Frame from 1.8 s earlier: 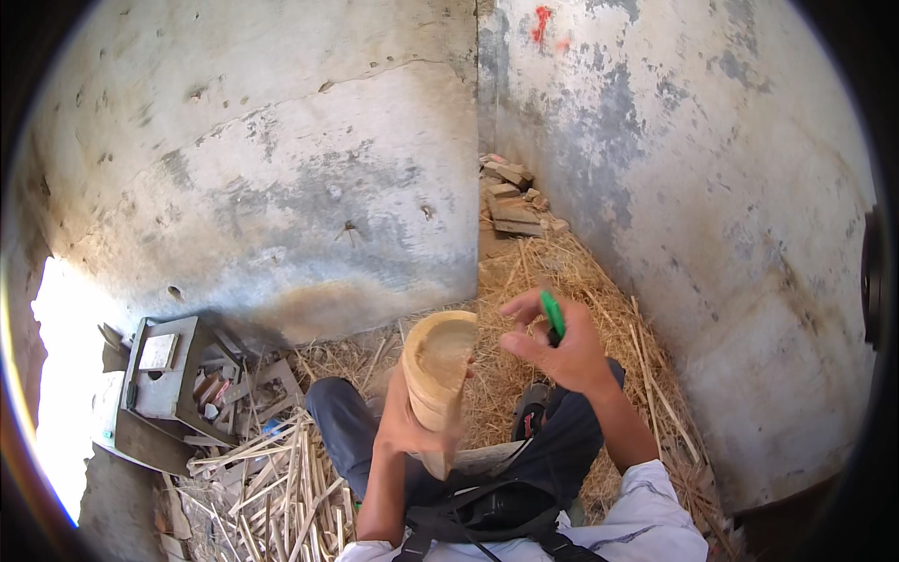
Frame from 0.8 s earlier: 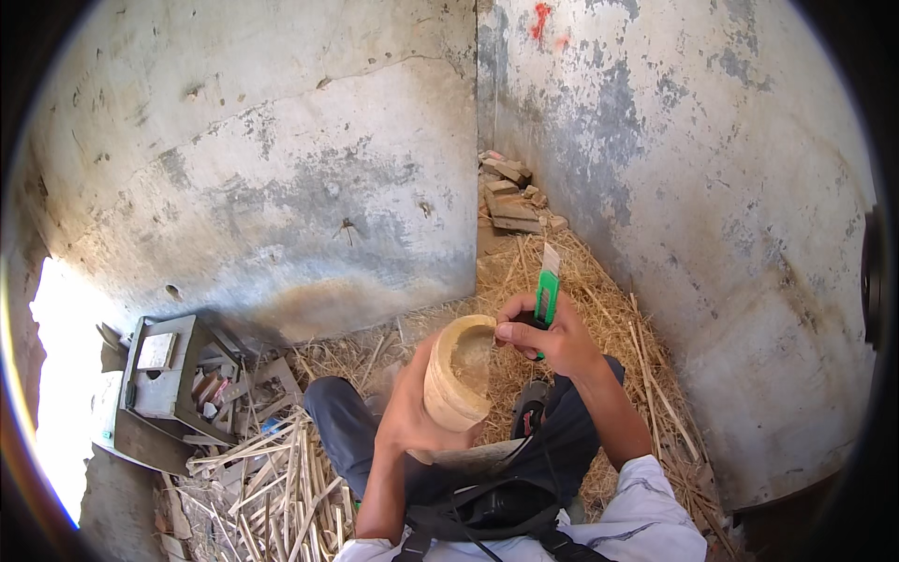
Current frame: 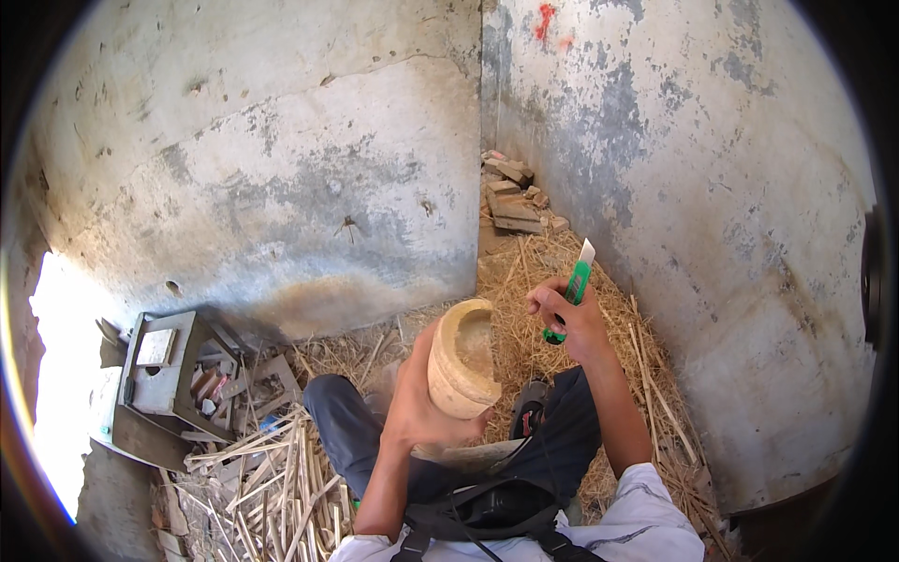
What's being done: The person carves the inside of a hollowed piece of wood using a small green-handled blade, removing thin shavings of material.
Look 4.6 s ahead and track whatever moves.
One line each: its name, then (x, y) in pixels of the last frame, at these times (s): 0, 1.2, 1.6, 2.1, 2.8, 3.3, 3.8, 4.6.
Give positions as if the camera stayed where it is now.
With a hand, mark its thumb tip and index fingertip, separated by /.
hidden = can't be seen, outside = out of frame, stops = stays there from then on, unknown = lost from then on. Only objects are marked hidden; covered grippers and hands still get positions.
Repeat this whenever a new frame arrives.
split hollow bamboo piece: (458, 365) (463, 381) (443, 384) (452, 404) (471, 354) (450, 363) (446, 359) (441, 372)
green utility knife: (573, 292) (540, 354) (544, 384) (591, 285) (566, 356) (558, 327) (502, 365) (506, 360)
left hand: (487, 402)/(454, 313) (488, 422)/(466, 325) (489, 420)/(481, 323) (496, 442)/(488, 347) (505, 383)/(453, 308) (481, 362)/(436, 335) (477, 376)/(427, 353) (474, 401)/(414, 395)
right hand: (537, 293)/(532, 296) (529, 371)/(531, 346) (537, 405)/(547, 373) (577, 293)/(577, 292) (509, 376)/(512, 349) (521, 340)/(530, 308) (487, 369)/(497, 356) (492, 350)/(496, 346)

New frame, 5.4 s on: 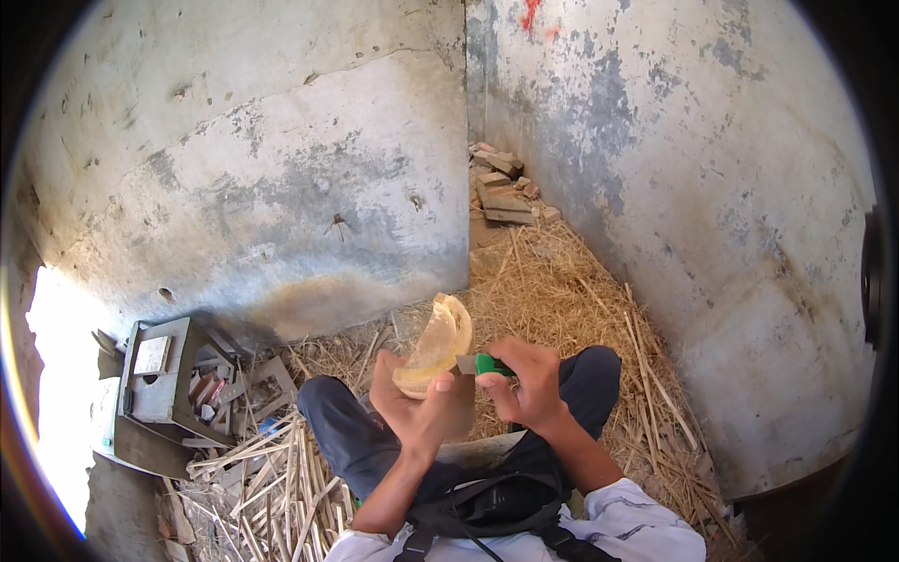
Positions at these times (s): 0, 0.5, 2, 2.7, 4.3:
split hollow bamboo piece: (440, 371) (444, 375) (444, 389) (462, 373) (475, 351)
green utility knife: (496, 365) (523, 336) (486, 365) (491, 356) (508, 341)
left hand: (445, 376)/(413, 377) (418, 361)/(409, 366) (421, 353)/(425, 355) (437, 353)/(440, 346) (447, 350)/(439, 335)
right hand: (476, 369)/(489, 352) (506, 342)/(512, 326) (470, 353)/(464, 351) (472, 356)/(474, 357) (477, 350)/(485, 342)

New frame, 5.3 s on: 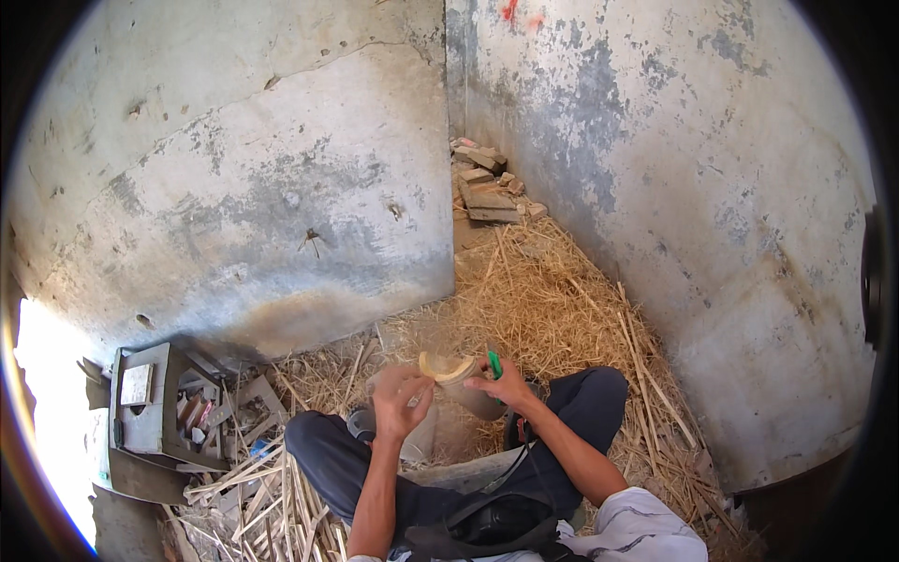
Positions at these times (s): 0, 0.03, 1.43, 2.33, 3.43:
split hollow bamboo piece: (465, 386) (465, 386) (469, 407) (460, 420) (432, 400)
green utility knife: (496, 367) (495, 367) (511, 396) (505, 397) (499, 410)
left hand: (428, 385)/(428, 379) (428, 386)/(429, 379) (433, 407)/(420, 384) (442, 400)/(440, 377) (474, 414)/(422, 385)
right hand: (466, 383)/(470, 375) (465, 383)/(470, 375) (484, 407)/(487, 397) (479, 405)/(479, 394) (481, 419)/(489, 401)

